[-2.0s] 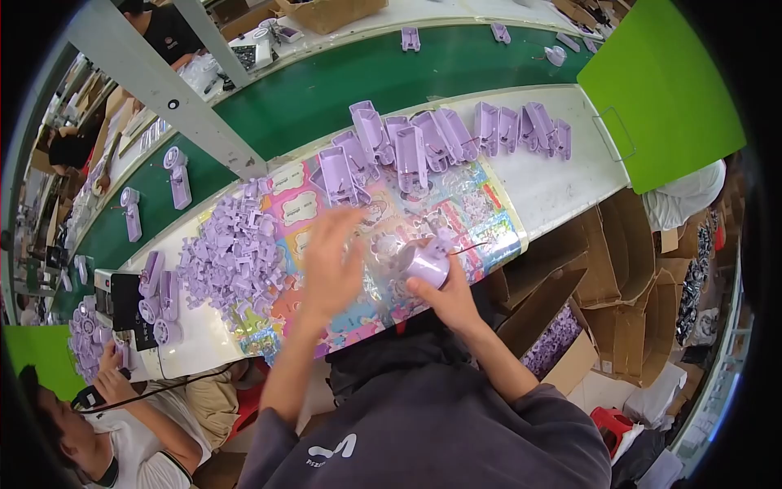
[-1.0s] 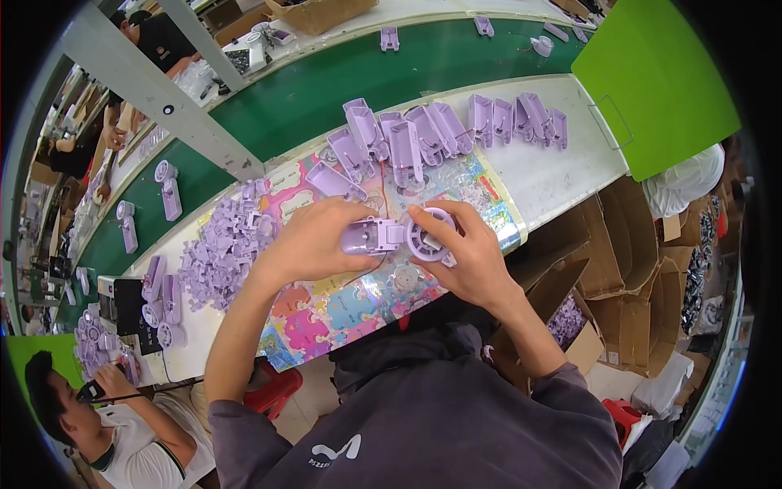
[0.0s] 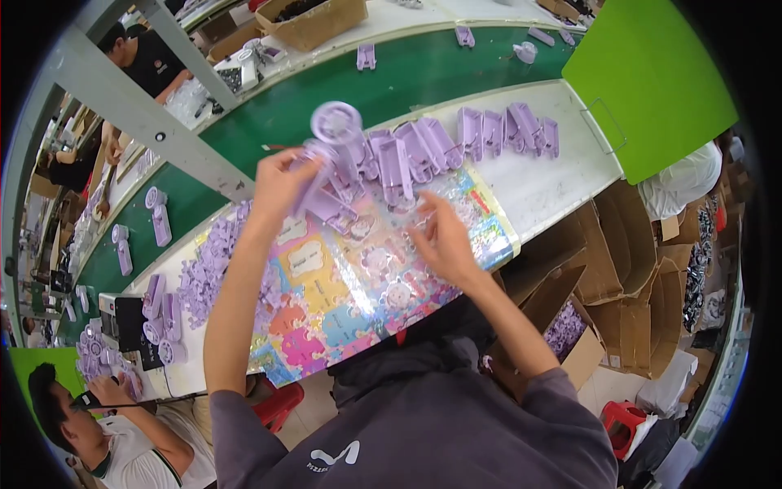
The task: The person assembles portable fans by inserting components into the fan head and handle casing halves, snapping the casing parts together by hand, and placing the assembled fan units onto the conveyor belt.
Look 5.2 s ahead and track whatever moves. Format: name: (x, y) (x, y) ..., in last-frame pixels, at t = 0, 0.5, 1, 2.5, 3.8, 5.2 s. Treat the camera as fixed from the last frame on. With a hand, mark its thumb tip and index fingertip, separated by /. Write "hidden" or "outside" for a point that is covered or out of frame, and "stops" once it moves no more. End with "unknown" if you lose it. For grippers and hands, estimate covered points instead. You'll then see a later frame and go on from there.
purple fan head: (336, 125) (260, 123) (233, 137) stops
purple handle casing half: (310, 174) (282, 133) (177, 191) stops
purple handle casing half: (367, 56) (367, 56) (354, 50) (297, 252) (321, 178) (326, 176)
left hand: (320, 158)/(317, 163) (257, 123)/(227, 114) (356, 74)/(330, 57) (331, 280)/(292, 262) (339, 213)/(301, 182) (345, 214)/(322, 185)
right hand: (411, 233)/(423, 195) (400, 246)/(405, 239) (396, 248)/(405, 245) (404, 245)/(413, 243) (404, 243)/(412, 242) unknown

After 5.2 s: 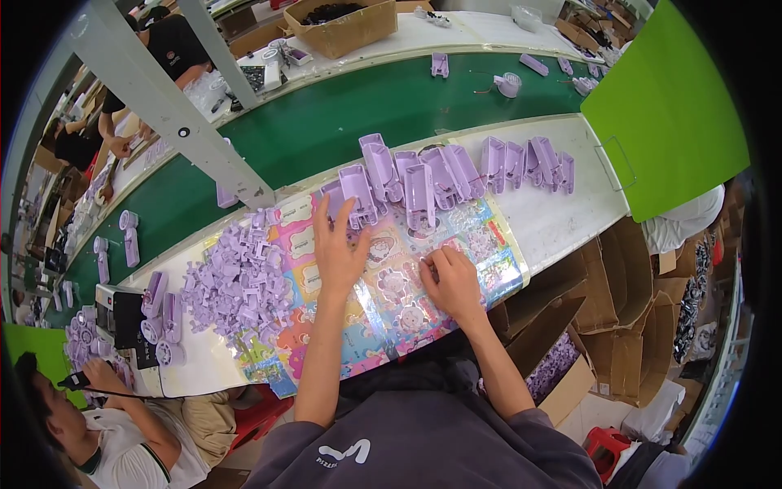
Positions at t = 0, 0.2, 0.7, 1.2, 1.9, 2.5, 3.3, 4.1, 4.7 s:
purple handle casing half: (356, 192) (351, 196) (345, 196) (335, 197) stops
purple handle casing half: (440, 64) (440, 64) (440, 64) (440, 64) (440, 64) (440, 64) (440, 64) (351, 92) (353, 178)
left hand: (366, 230)/(347, 199) (366, 231)/(341, 203) (368, 230)/(341, 207) (356, 227)/(336, 218) (365, 229)/(326, 206) (367, 227)/(319, 198) (345, 216)/(311, 196) (333, 212)/(328, 207) (331, 206)/(327, 203)

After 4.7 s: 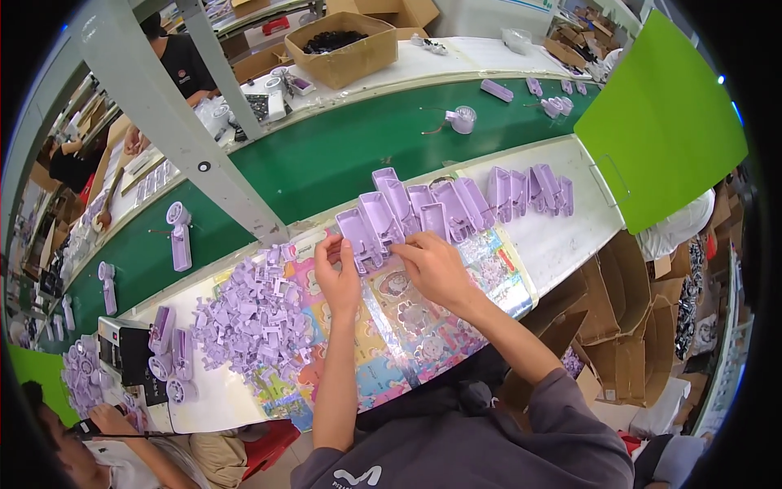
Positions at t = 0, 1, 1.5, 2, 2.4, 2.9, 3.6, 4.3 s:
purple fan head: (462, 119) (439, 134) (369, 294) (332, 405) (324, 391) (367, 384) (405, 378) (454, 343)
small purple hinge clip: hidden hidden hidden hidden (314, 294) (377, 347) (406, 357) (436, 310)
left hand: (346, 242)/(341, 238) (339, 245)/(339, 242) (401, 304)/(364, 257) (357, 391)/(321, 375) (351, 382)/(320, 360) (384, 379)/(360, 352) (393, 361)/(393, 352) (401, 335)/(385, 291)
right hand: (406, 255)/(397, 247) (445, 144)/(445, 114) (391, 303)/(392, 253) (319, 330)/(310, 315) (318, 308)/(315, 295) (387, 343)/(374, 333) (408, 369)/(403, 345) (417, 366)/(432, 315)

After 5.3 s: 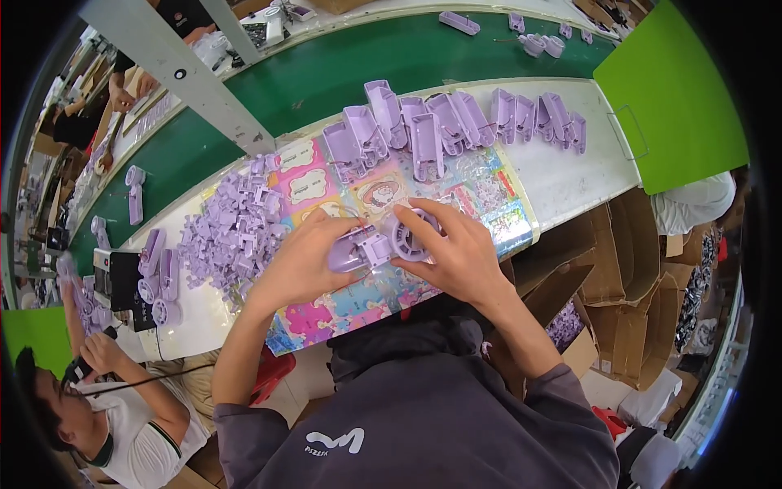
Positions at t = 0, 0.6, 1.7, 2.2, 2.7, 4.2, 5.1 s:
purple handle casing half: (351, 252) (362, 249) (289, 110) (229, 140) stops
purple fan head: (414, 235) (419, 229) (296, 74) (232, 109) stops
purple handle casing half: (459, 22) (459, 22) (459, 22) (459, 22) (459, 22) (463, 60) (525, 174)
purple handle casing half: (517, 22) (517, 22) (517, 22) (517, 22) (517, 22) (483, 48) (542, 164)
left hand: (347, 278)/(358, 222) (380, 261)/(381, 227) (291, 87)/(283, 96) (307, 128)/(300, 122) (314, 190)/(317, 185) (323, 187)/(323, 179) (323, 186)/(322, 179)
right hand: (403, 257)/(400, 211) (417, 254)/(399, 204) (407, 215)/(418, 213) (410, 219)/(420, 219) (426, 118)/(429, 114) (480, 69)/(486, 69) (547, 160)/(553, 157)

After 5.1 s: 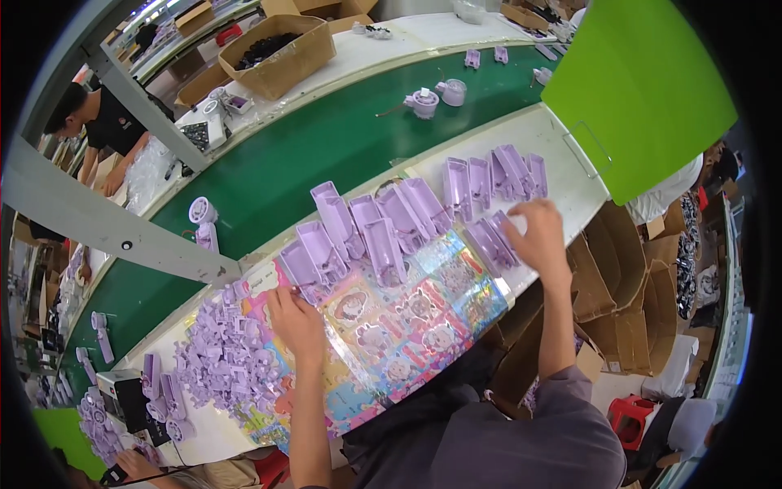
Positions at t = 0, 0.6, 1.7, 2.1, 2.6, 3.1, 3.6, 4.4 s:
purple fan head: (423, 103) (405, 108) (334, 439) (330, 428) (336, 418) (341, 414) (347, 431) (424, 339)
small purple hinge clip: hidden hidden hidden (288, 344) (342, 381) (355, 385) (354, 399) (426, 304)
left hand: (294, 298)/(291, 291) (298, 299)/(295, 292) (345, 426)/(319, 398) (345, 417)/(324, 392) (354, 404)/(337, 378) (346, 391)/(344, 378) (340, 405)/(344, 399) (305, 272)/(306, 262)
right hand: (509, 220)/(515, 215) (411, 126)/(404, 100) (292, 373)/(280, 359) (293, 345)/(288, 336) (345, 389)/(335, 367) (357, 396)/(348, 374) (360, 416)/(352, 390) (404, 350)/(426, 297)

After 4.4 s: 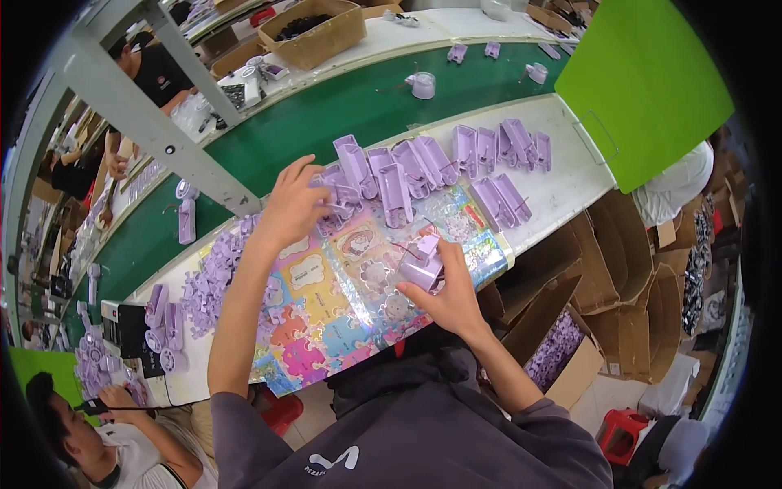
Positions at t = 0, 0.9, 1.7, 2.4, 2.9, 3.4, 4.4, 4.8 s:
purple handle casing half: (325, 198) (351, 275) (348, 277) (272, 164) (257, 169) stops
purple fan head: (422, 265) (411, 270) (397, 262) (265, 132) (250, 140) stops
small purple hinge clip: (428, 244) (374, 275) (370, 269) hidden hidden hidden hidden hidden
purple fan head: (422, 84) (422, 84) (422, 84) (422, 84) (385, 75) (301, 101) (318, 307) (326, 303)
small purple hinge clip: hidden hidden hidden hidden hidden hidden (271, 221) (359, 284)
left hand: (321, 210)/(323, 201) (355, 300)/(359, 251) (364, 281)/(368, 258) (264, 146)/(256, 156) (396, 110)/(395, 90) (372, 117)/(348, 98) (348, 306)/(315, 281) (353, 307)/(321, 285)
right hand: (404, 287)/(428, 238) (414, 289)/(398, 254) (414, 278)/(384, 252) (391, 263)/(400, 261) (392, 266)/(401, 264) (399, 260)/(403, 254) (285, 233)/(279, 217) (358, 287)/(360, 274)

